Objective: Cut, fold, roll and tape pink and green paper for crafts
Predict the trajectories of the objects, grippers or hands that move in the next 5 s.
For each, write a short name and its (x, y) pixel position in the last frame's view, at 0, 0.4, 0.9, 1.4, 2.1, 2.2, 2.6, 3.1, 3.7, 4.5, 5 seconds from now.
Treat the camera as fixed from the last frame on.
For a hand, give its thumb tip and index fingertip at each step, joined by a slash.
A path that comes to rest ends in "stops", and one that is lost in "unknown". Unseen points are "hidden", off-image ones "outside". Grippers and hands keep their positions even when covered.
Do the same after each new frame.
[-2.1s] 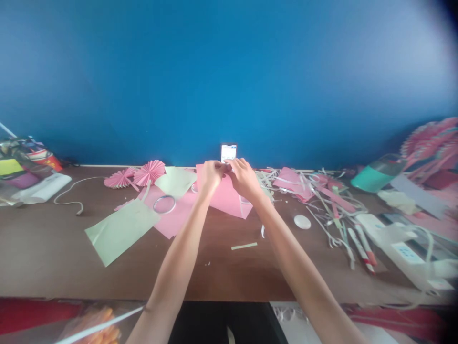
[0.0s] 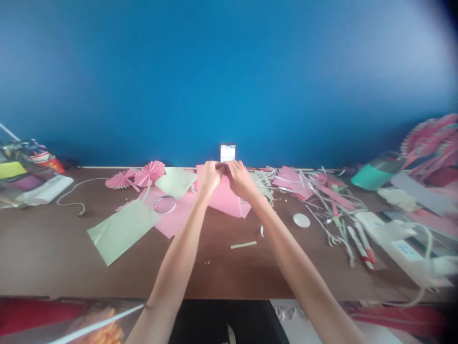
pink paper sheet: (223, 190) (223, 190) (223, 190) (224, 190) (223, 190) (223, 190) (224, 190) (224, 190) (224, 189) (223, 190) (231, 179)
left hand: (225, 168)/(225, 174) (224, 168)/(223, 175) (225, 166)/(223, 175) (226, 168)/(224, 175) (223, 167)/(226, 171) (223, 167)/(226, 172) (223, 168)/(225, 173) (224, 168)/(227, 172) (223, 164)/(225, 167) (224, 165)/(225, 169) (218, 160)/(219, 166)
right hand: (230, 172)/(220, 166) (230, 172)/(221, 166) (231, 172)/(222, 165) (232, 173)/(222, 166) (231, 172)/(220, 163) (231, 172)/(220, 164) (232, 174)/(221, 165) (233, 174)/(221, 163) (228, 171)/(223, 169) (229, 172)/(227, 176) (258, 153)/(259, 155)

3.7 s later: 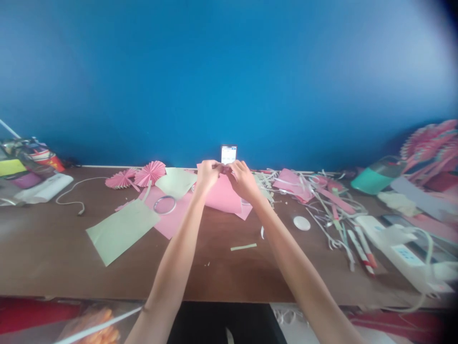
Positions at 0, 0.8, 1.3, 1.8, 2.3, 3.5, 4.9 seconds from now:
pink paper sheet: (224, 190) (223, 191) (232, 180) (233, 167) (217, 174) (235, 201) (236, 209)
thin white tape backing strip: hidden hidden (247, 159) (298, 162) hidden hidden hidden
left hand: (223, 165)/(226, 168) (225, 166)/(226, 170) (219, 161)/(219, 167) (205, 163)/(206, 168) (217, 163)/(219, 168) (233, 157)/(236, 163) (233, 160)/(233, 163)
right hand: (229, 172)/(223, 170) (230, 173)/(227, 176) (260, 155)/(260, 157) (353, 162)/(352, 162) (296, 159)/(291, 158) (238, 170)/(237, 173) (236, 174)/(236, 176)

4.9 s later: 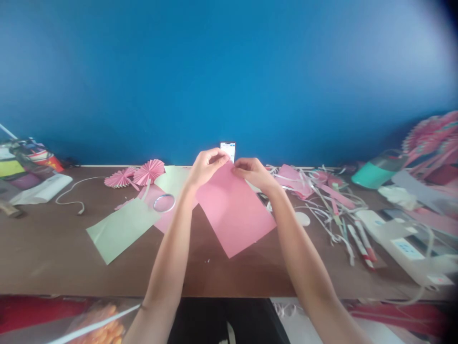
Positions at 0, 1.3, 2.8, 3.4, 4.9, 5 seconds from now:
pink paper sheet: (235, 206) (240, 199) (246, 193) (241, 190) (237, 193) (237, 192)
left hand: (231, 157)/(231, 160) (226, 163)/(227, 162) (224, 162)/(226, 165) (227, 163)/(231, 166) (230, 169)/(230, 166) (234, 170)/(236, 166)
right hand: (234, 171)/(234, 174) (243, 173)/(240, 176) stops

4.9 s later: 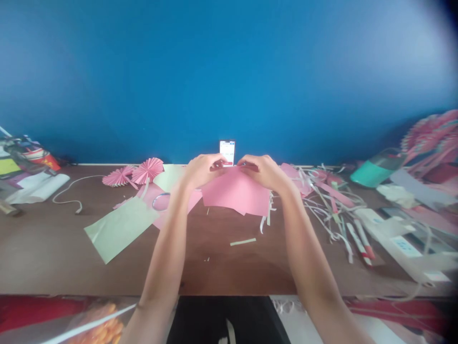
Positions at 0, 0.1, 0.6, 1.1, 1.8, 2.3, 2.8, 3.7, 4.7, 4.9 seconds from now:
pink paper sheet: (237, 191) (237, 191) (238, 189) (230, 194) (230, 189) (229, 196) (229, 192) (231, 199) stops
left hand: (230, 168)/(230, 165) (234, 168)/(236, 165) (231, 169)/(234, 171) (227, 172)/(231, 171) (231, 162)/(232, 170) (231, 166)/(231, 174) (225, 159)/(228, 160) (232, 167)/(236, 168) (236, 166)/(234, 172) (231, 164)/(229, 173)
right hand: (244, 168)/(238, 168) (243, 168)/(238, 169) (243, 168)/(236, 165) (247, 168)/(240, 169) (248, 167)/(241, 170) (240, 169)/(233, 167) (247, 160)/(243, 162) (245, 164)/(238, 164) (241, 160)/(239, 157) (247, 155)/(238, 157)

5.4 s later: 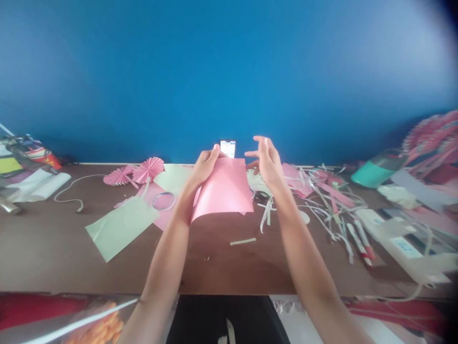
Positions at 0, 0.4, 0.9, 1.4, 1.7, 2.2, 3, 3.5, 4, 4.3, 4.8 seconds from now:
pink paper sheet: (224, 187) (180, 178) (198, 190) (216, 211) (228, 208) (230, 205) (241, 203) stops
small pale green paper piece: hidden hidden hidden hidden hidden (182, 177) (182, 177) (182, 177) (220, 180) (228, 199) (223, 191)
left hand: (219, 142)/(229, 160) (187, 144)/(209, 140) (173, 145)/(194, 139) (211, 182)/(210, 185) (211, 191)/(207, 183) (193, 188)/(197, 182) (192, 190)/(189, 188) (192, 183)/(190, 184) (214, 175)/(208, 165) (218, 181)/(216, 176) (220, 186)/(221, 184)
right hand: (264, 140)/(252, 139) (222, 165)/(218, 172) (228, 175)/(230, 177) (237, 181)/(237, 184) (246, 181)/(244, 183) (255, 188)/(249, 189) (261, 186)/(251, 183) (261, 181)/(253, 175) (254, 169)/(247, 167) (231, 189)/(226, 173) (265, 195)/(260, 188)

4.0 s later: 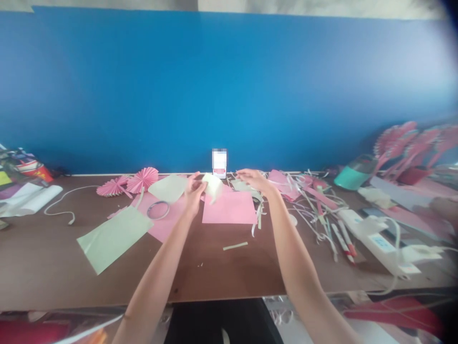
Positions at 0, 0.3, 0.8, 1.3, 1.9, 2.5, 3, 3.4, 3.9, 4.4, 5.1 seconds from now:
small pale green paper piece: (212, 187) (219, 205) (215, 198) (216, 199) (221, 185) (227, 168) (224, 172) (222, 175) (220, 178) (218, 170) (194, 157)
black-handled scissors: hidden hidden (258, 197) (258, 197) (252, 162) (235, 175) (230, 161) (233, 158) (239, 165) (241, 162) (225, 177)
left hand: (206, 183)/(200, 174) (210, 189)/(209, 184) (213, 193)/(213, 191) (212, 193)/(214, 192) (219, 181)/(224, 179) (225, 161)/(227, 167) unknown
right hand: (243, 177)/(236, 174) (222, 195)/(217, 181) (255, 200)/(250, 194) (259, 199)/(255, 197) (263, 160)/(261, 161) (231, 172)/(233, 167) (228, 173)/(228, 160) (230, 169)/(229, 162) (228, 171)/(235, 168) (234, 168)/(237, 164) (226, 186)/(222, 181)

